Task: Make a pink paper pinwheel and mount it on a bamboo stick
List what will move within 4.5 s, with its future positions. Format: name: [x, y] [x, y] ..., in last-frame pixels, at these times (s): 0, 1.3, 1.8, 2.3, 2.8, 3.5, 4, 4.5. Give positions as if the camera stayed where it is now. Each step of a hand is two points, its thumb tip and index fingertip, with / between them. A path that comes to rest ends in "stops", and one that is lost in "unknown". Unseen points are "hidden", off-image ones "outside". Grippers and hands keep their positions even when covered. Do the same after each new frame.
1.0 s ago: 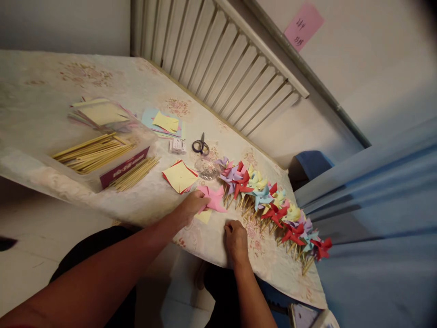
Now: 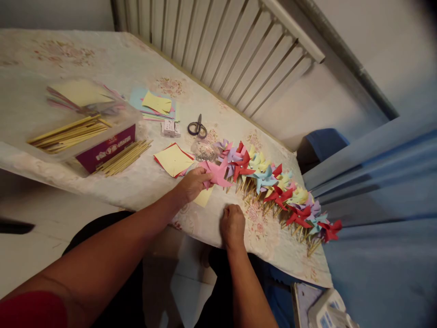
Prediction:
pink paper pinwheel: [217, 173] [225, 175] [220, 174] [221, 175] [222, 176] [226, 178] [226, 180] [229, 183]
left hand: [216, 175]/[210, 176] [222, 176]/[214, 178] [217, 176]/[211, 179] [218, 177]/[211, 180] [219, 178]/[212, 181] [221, 180]/[214, 183] [220, 181]/[214, 184] [227, 187]/[219, 189]
right hand: [229, 209]/[225, 211] [229, 209]/[226, 210] [229, 209]/[226, 211] [229, 209]/[227, 211] [230, 208]/[228, 209] [229, 208]/[227, 208] [238, 204]/[236, 206] [232, 189]/[230, 192]

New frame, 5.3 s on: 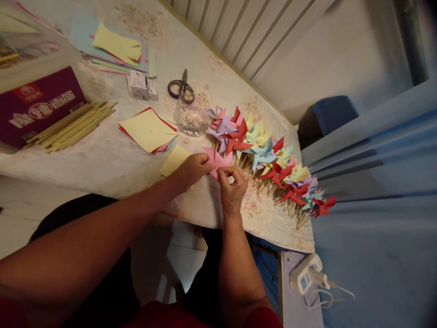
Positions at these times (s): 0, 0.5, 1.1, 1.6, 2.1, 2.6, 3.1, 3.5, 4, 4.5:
left hand: [216, 166]/[204, 168] [215, 167]/[204, 169] [213, 167]/[202, 169] [212, 167]/[204, 171] [210, 168]/[205, 173] stops
right hand: [221, 169]/[219, 173] [220, 169]/[218, 173] [219, 169]/[217, 174] [219, 169]/[215, 174] [217, 170]/[214, 175] [215, 170]/[212, 174] [214, 170]/[212, 174] stops

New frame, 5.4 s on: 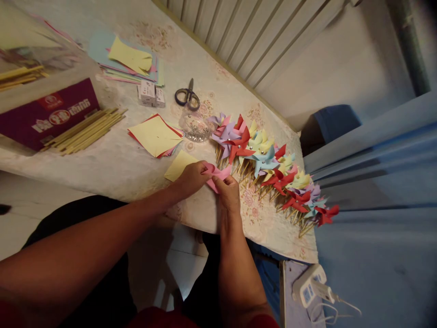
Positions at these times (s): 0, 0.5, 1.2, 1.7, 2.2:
right hand: [212, 177]/[213, 176] [213, 177]/[213, 177] [213, 178]/[213, 176] [213, 178]/[213, 176] [229, 173]/[229, 173]

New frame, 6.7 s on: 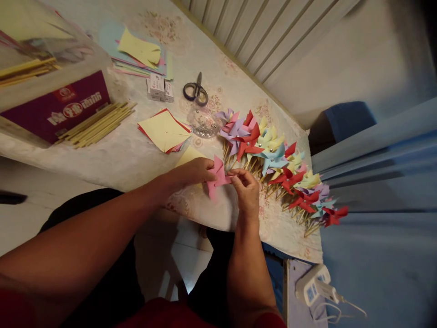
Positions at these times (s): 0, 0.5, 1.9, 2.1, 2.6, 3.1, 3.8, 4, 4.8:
pink paper pinwheel: [217, 178] [217, 180] [228, 168] [228, 168] [224, 172] [223, 177] [219, 179] stops
left hand: [214, 181]/[211, 176] [217, 183]/[216, 182] [225, 173]/[219, 174] [226, 172]/[222, 172] [223, 173]/[218, 173] [223, 178]/[218, 177] [219, 181]/[217, 180] [218, 182]/[216, 180] unknown
right hand: [230, 176]/[232, 174] [221, 182]/[220, 183] [224, 172]/[223, 172] [223, 173]/[222, 172] [233, 181]/[237, 168] [225, 184]/[228, 181] [221, 186]/[222, 186] [221, 186]/[220, 186] [226, 182]/[230, 175]

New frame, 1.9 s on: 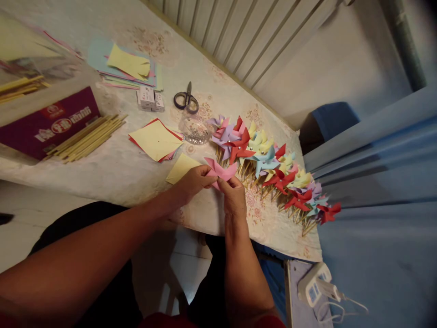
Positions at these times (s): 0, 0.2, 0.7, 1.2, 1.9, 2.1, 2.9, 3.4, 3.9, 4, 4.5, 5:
pink paper pinwheel: [221, 173] [221, 173] [217, 178] [216, 182] [213, 185] [212, 185] [212, 183] [212, 186] [212, 186] [212, 185] [211, 184] [219, 179]
left hand: [219, 179]/[212, 180] [219, 177]/[216, 178] [216, 179]/[211, 179] [217, 183]/[211, 183] [212, 187]/[211, 186] [212, 188]/[210, 186] unknown
right hand: [217, 178]/[217, 177] [216, 178]/[216, 178] [227, 186]/[230, 173] [219, 189]/[222, 186] [215, 191]/[216, 191] [215, 192]/[215, 192] [220, 187]/[223, 180] [220, 185]/[222, 183] [216, 185]/[218, 187] [216, 185]/[218, 188] [212, 188]/[214, 190] [218, 183]/[217, 182]

